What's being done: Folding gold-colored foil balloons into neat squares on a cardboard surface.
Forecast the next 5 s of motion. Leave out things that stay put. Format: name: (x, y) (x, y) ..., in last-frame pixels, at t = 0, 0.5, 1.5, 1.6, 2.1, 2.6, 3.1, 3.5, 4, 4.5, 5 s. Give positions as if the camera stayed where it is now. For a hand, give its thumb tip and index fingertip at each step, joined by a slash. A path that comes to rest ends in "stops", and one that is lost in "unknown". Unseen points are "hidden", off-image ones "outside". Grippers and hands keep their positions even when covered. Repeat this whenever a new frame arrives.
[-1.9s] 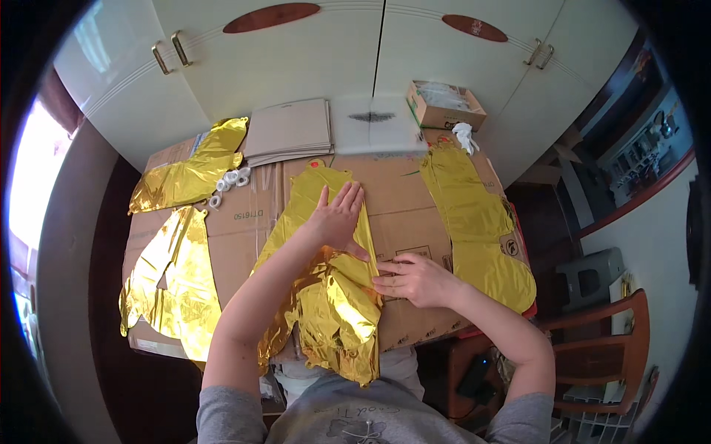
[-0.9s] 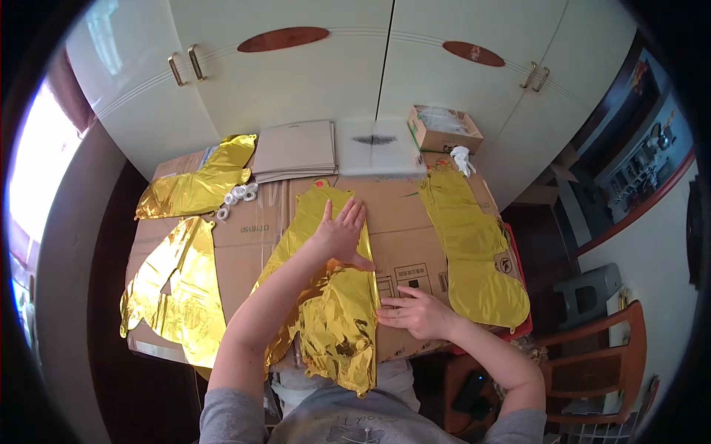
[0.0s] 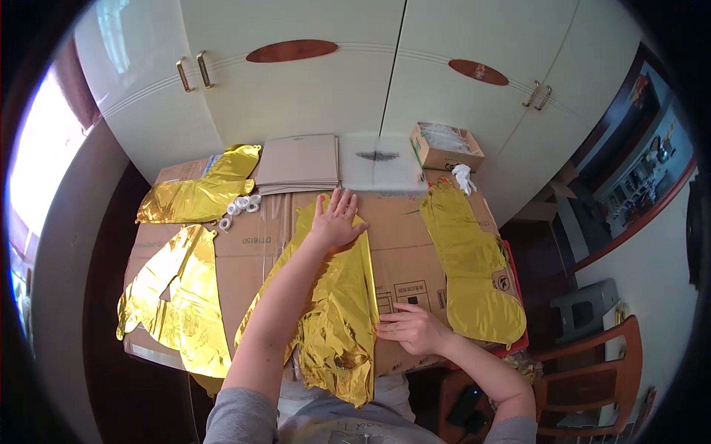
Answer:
left hand: (367, 225)/(352, 195) (365, 221)/(352, 195) (371, 244)/(351, 198) unknown
right hand: (397, 334)/(379, 333) (366, 285)/(361, 264) (363, 293)/(353, 275) (363, 293)/(352, 275) (363, 293)/(351, 276) (380, 248)/(362, 242) (383, 268)/(365, 264) (386, 290)/(367, 286) (390, 312)/(371, 308) (387, 327)/(370, 313) (366, 351)/(360, 343)

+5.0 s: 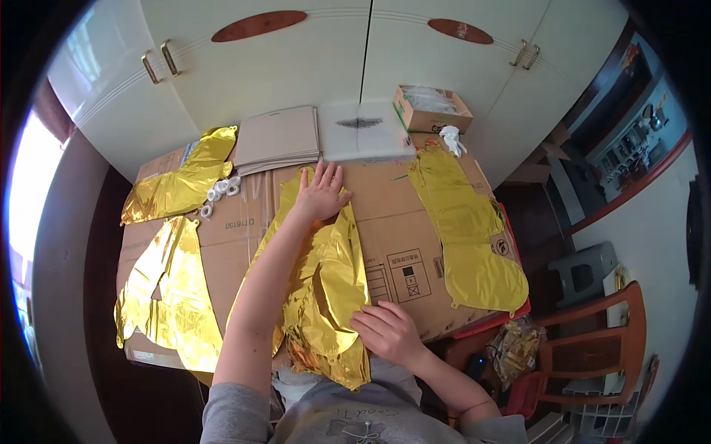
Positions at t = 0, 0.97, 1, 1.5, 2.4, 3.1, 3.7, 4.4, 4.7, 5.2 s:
left hand: (350, 193)/(336, 167) (346, 194)/(337, 165) (346, 193)/(337, 165) (347, 234)/(359, 214) (355, 248)/(357, 213) (357, 247)/(353, 207) (353, 246)/(351, 206) (354, 247)/(355, 209) (357, 243)/(350, 202) (357, 260)/(345, 191)
right hand: (363, 330)/(356, 321) (367, 332)/(366, 325) (367, 332)/(366, 325) (368, 330)/(365, 326) (370, 331)/(368, 327) (370, 333)/(369, 328) (359, 330)/(345, 310) (363, 329)/(346, 311) (364, 330)/(347, 311) (368, 338)/(348, 322)

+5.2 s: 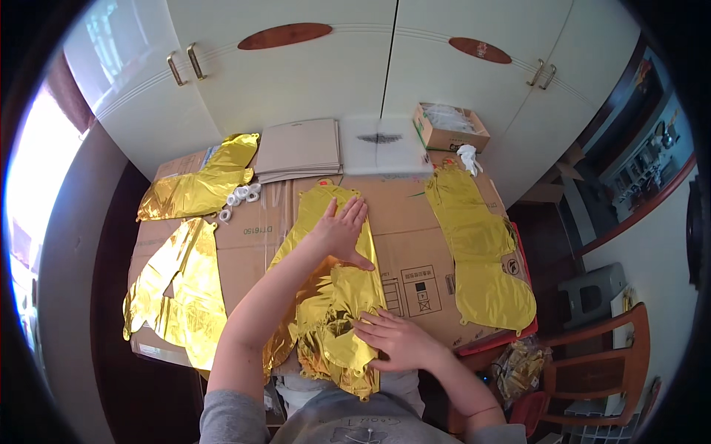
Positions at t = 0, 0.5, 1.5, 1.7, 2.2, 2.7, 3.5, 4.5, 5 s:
right hand: (377, 349)/(359, 332) (386, 234)/(369, 232) (402, 277)/(378, 277) (403, 284)/(380, 285) (406, 301)/(385, 303) (410, 315)/(388, 313) (399, 344)/(384, 328) (396, 321)/(384, 312) (396, 314)/(379, 307)

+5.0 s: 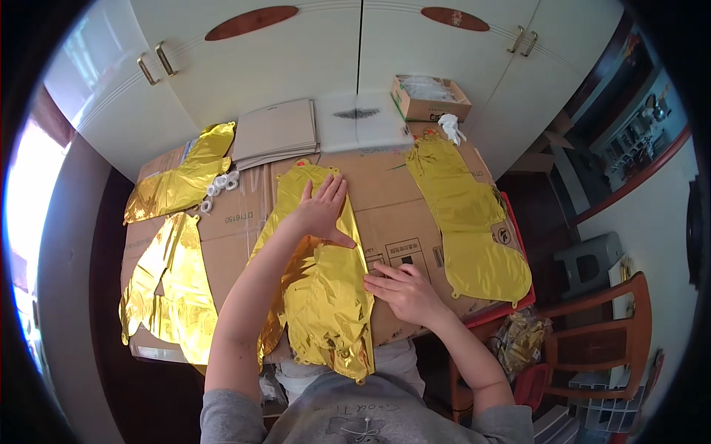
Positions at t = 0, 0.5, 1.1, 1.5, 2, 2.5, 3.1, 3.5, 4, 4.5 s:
right hand: (385, 291)/(367, 285) (391, 304)/(369, 294) (390, 308)/(369, 299) stops

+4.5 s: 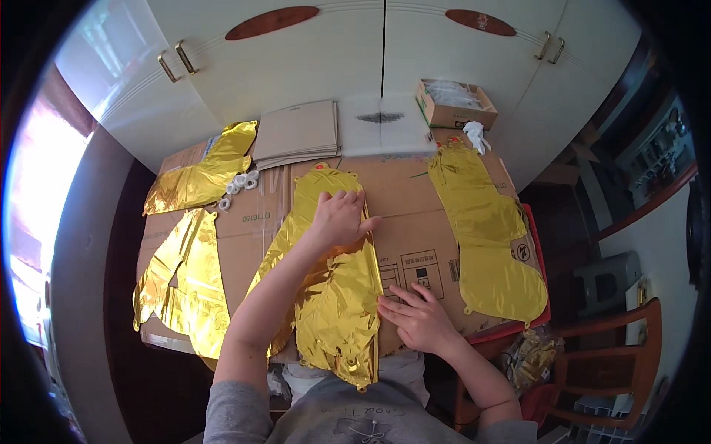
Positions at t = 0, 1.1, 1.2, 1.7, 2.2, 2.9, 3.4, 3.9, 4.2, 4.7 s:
gold foil letter balloon: (330, 272) (334, 271) (339, 272) (336, 273) (346, 271) (342, 273) (345, 273) (359, 274) (369, 269) (370, 268)
left hand: (378, 222)/(357, 196) (371, 200)/(366, 179) (375, 200)/(371, 179) (306, 274)/(294, 237) (330, 279)/(318, 238) (285, 309)/(260, 278) (280, 324)/(261, 318) (332, 330)/(319, 326) (384, 322)/(373, 315) (339, 261)/(332, 224)
right hand: (399, 323)/(382, 308) (404, 323)/(388, 309) (407, 323)/(391, 311) (385, 259)/(387, 230) (375, 239)/(386, 209) (369, 256)/(369, 228) (336, 290)/(335, 278) (341, 264)/(346, 250) (356, 273)/(368, 258) (370, 278)/(369, 273)

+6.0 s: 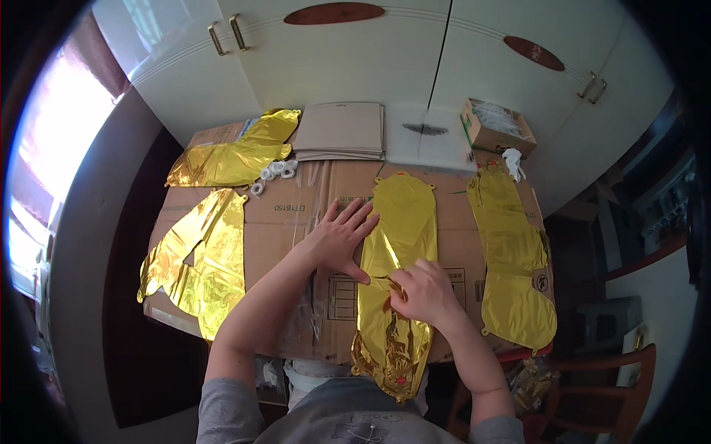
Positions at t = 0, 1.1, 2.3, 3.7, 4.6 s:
left hand: (365, 283)/(375, 212) (377, 262)/(373, 202) (367, 272)/(366, 224) (372, 275)/(359, 212) unknown
right hand: (400, 290)/(400, 286) (369, 345)/(350, 331) (410, 220)/(416, 195) (372, 317)/(366, 287) (384, 319)/(372, 301)

